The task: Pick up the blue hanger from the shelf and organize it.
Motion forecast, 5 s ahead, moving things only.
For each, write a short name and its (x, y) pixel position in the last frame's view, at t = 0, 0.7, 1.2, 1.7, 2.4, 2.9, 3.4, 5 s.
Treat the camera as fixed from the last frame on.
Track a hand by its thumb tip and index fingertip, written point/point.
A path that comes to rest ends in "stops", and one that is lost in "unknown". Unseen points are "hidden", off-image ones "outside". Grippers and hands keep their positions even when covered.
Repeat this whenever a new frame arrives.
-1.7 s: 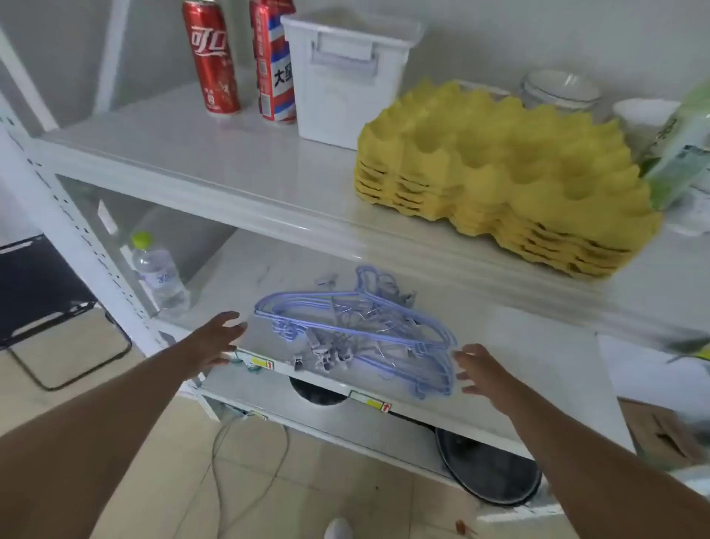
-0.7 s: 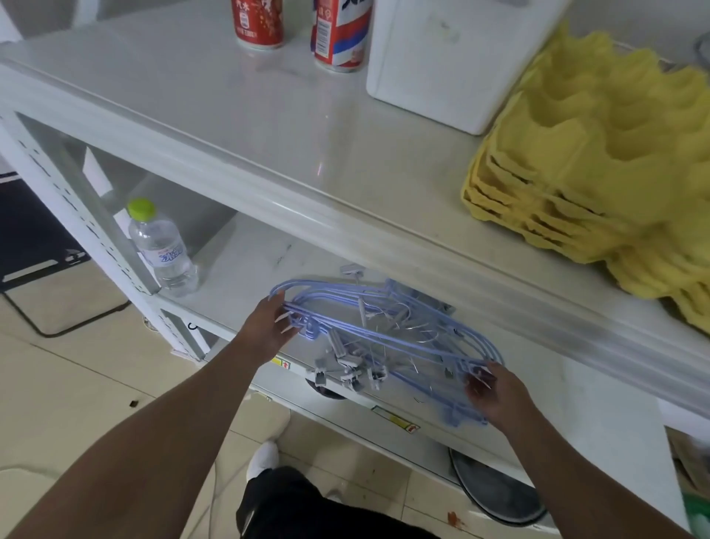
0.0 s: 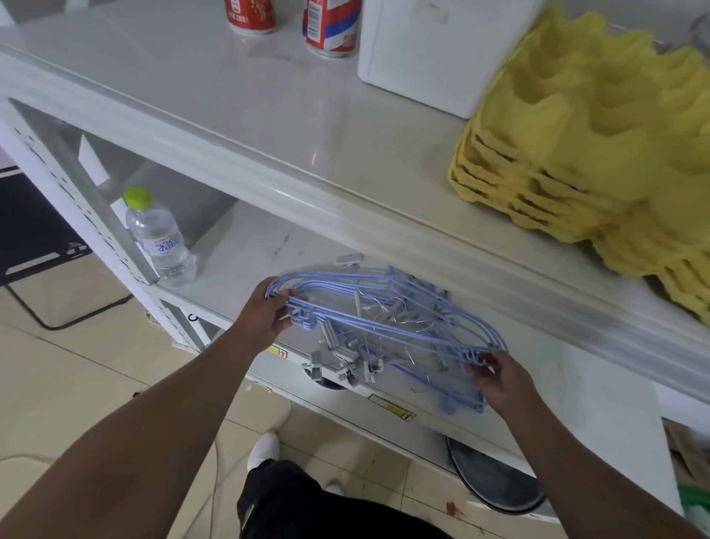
bunch of blue plastic hangers: (386, 311) (387, 311) (391, 310) (391, 300) (389, 297) (413, 312) (504, 381) (583, 455)
left hand: (283, 295)/(288, 283) (285, 288)/(288, 280) (288, 299)/(288, 294) (291, 300)/(292, 295) (287, 302)/(288, 292) (301, 311)/(304, 297) (386, 340)/(387, 316) (473, 440)/(471, 424)
right hand: (484, 354)/(485, 354) (489, 348)/(489, 351) (494, 330)/(491, 330) (492, 315)/(489, 312) (503, 308)/(494, 304) (519, 332)/(519, 331) (628, 454)/(631, 454) unknown

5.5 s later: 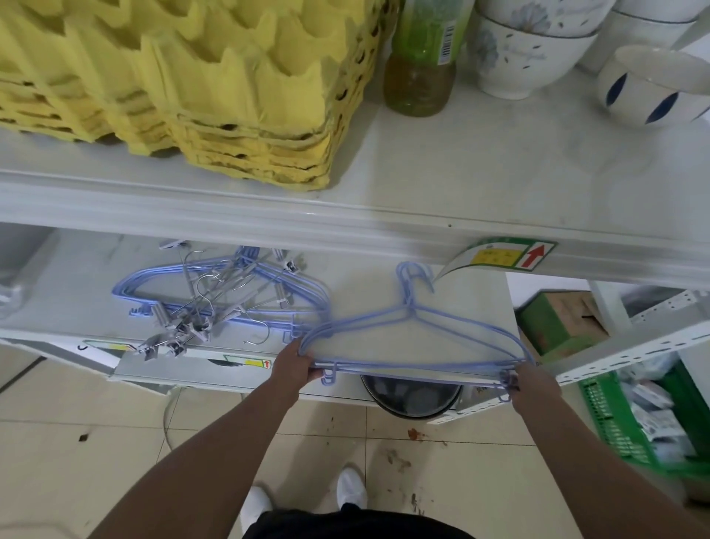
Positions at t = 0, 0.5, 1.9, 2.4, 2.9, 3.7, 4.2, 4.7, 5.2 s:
left hand: (312, 365)/(311, 343) (309, 353)/(300, 329) (95, 312)/(100, 329) (153, 297)/(164, 293) (172, 300)/(180, 300) (189, 302)/(200, 303) (203, 314)/(211, 305) (200, 300)/(210, 308) (201, 306)/(213, 304)

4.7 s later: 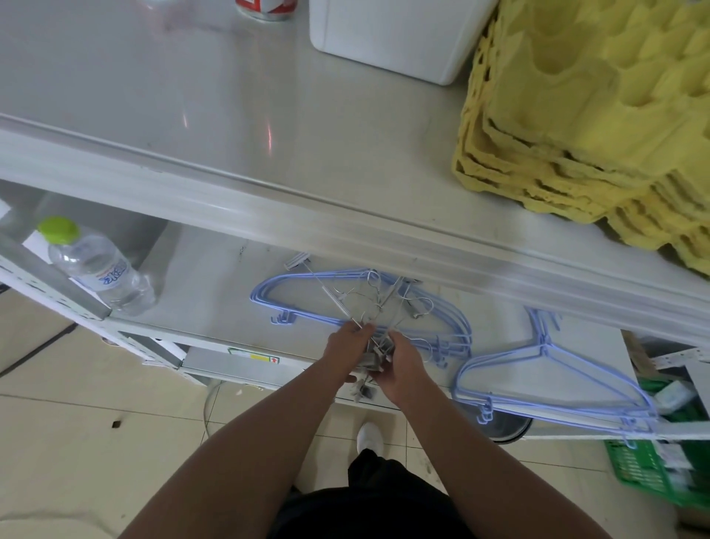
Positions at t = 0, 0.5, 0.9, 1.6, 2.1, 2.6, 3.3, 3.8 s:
bunch of metal clip hangers: (374, 330) (371, 330) (343, 321) (289, 303) (205, 279) (204, 278) (230, 269) (226, 270)
left hand: (374, 324)/(370, 330) (381, 332)/(375, 326) (354, 323)/(350, 318) (304, 292)/(302, 291) (212, 277)/(211, 271) (213, 280)/(217, 284) (232, 281)/(238, 272) (234, 277)/(220, 265)
right hand: (387, 333)/(373, 334) (380, 333)/(368, 334) (355, 315)/(343, 315) (310, 292)/(294, 290) (222, 275)/(207, 274) (222, 275)/(206, 277) (252, 254)/(242, 260) (257, 260)/(252, 262)

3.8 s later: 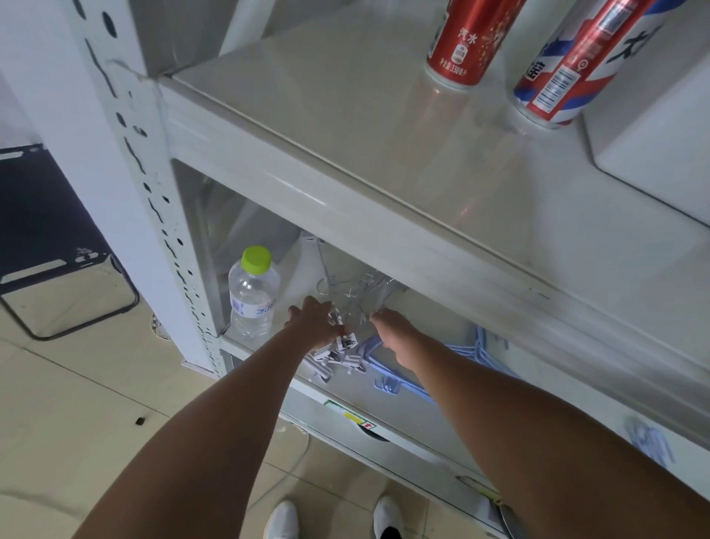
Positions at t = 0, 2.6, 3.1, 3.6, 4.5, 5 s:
bunch of blue plastic hangers: (460, 361) (465, 389) (469, 389) (490, 389) (528, 426) (529, 435)
bunch of metal clip hangers: (346, 318) (314, 307) stops
left hand: (351, 327)/(331, 307) (469, 393)/(451, 383) unknown
right hand: (376, 315)/(378, 318) (563, 425)/(562, 449) (562, 431)/(562, 450) (595, 422)/(591, 429) (656, 467)/(640, 473) (660, 482)/(643, 485)

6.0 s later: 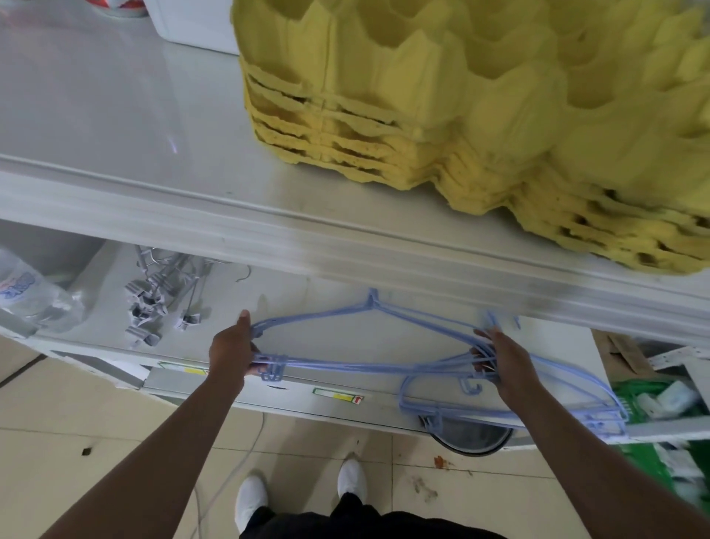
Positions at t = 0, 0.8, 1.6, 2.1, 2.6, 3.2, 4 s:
bunch of blue plastic hangers: (372, 337) (422, 368) (515, 378) (518, 378) (509, 377) (503, 388) (507, 386)
left hand: (246, 312)/(263, 340) (293, 318)/(303, 343) (410, 347)/(409, 364) (426, 360)/(424, 380) (402, 363)/(402, 373) (393, 359)/(397, 377) (392, 356)/(397, 360)
right hand: (491, 327)/(473, 334) (582, 388)/(555, 386) (628, 373)/(611, 383) (589, 397)/(605, 386) (602, 375)/(601, 389) (605, 402)/(597, 423) (632, 413)/(600, 403)

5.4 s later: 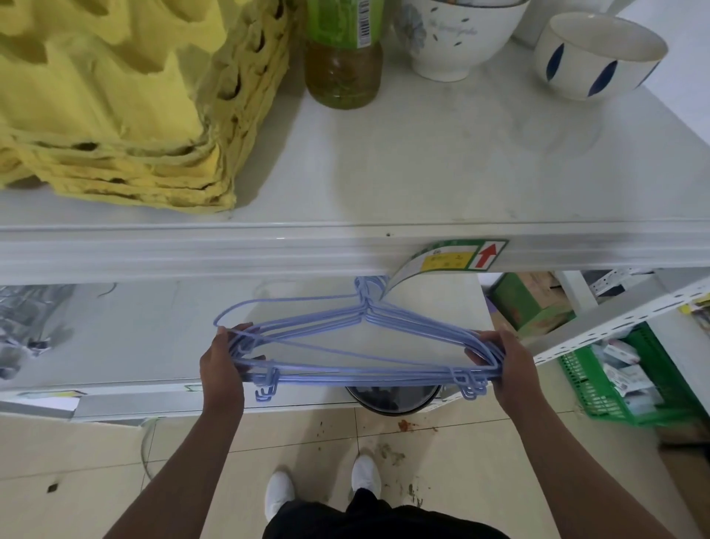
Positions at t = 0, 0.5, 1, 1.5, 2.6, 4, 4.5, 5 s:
bunch of blue plastic hangers: (367, 348) (364, 343) (367, 344) (366, 340) (421, 419) outside outside outside
bunch of blue plastic hangers: (367, 338) (365, 335) (367, 335) (366, 330) (426, 410) outside outside outside
left hand: (223, 332)/(253, 326) (238, 326)/(251, 320) (243, 323)/(246, 316) (225, 318)/(255, 315) (251, 312)/(284, 317) outside outside outside
right hand: (493, 332)/(475, 341) (470, 335)/(463, 334) (485, 338)/(476, 334) (499, 324)/(477, 323) outside/(638, 515) outside outside outside

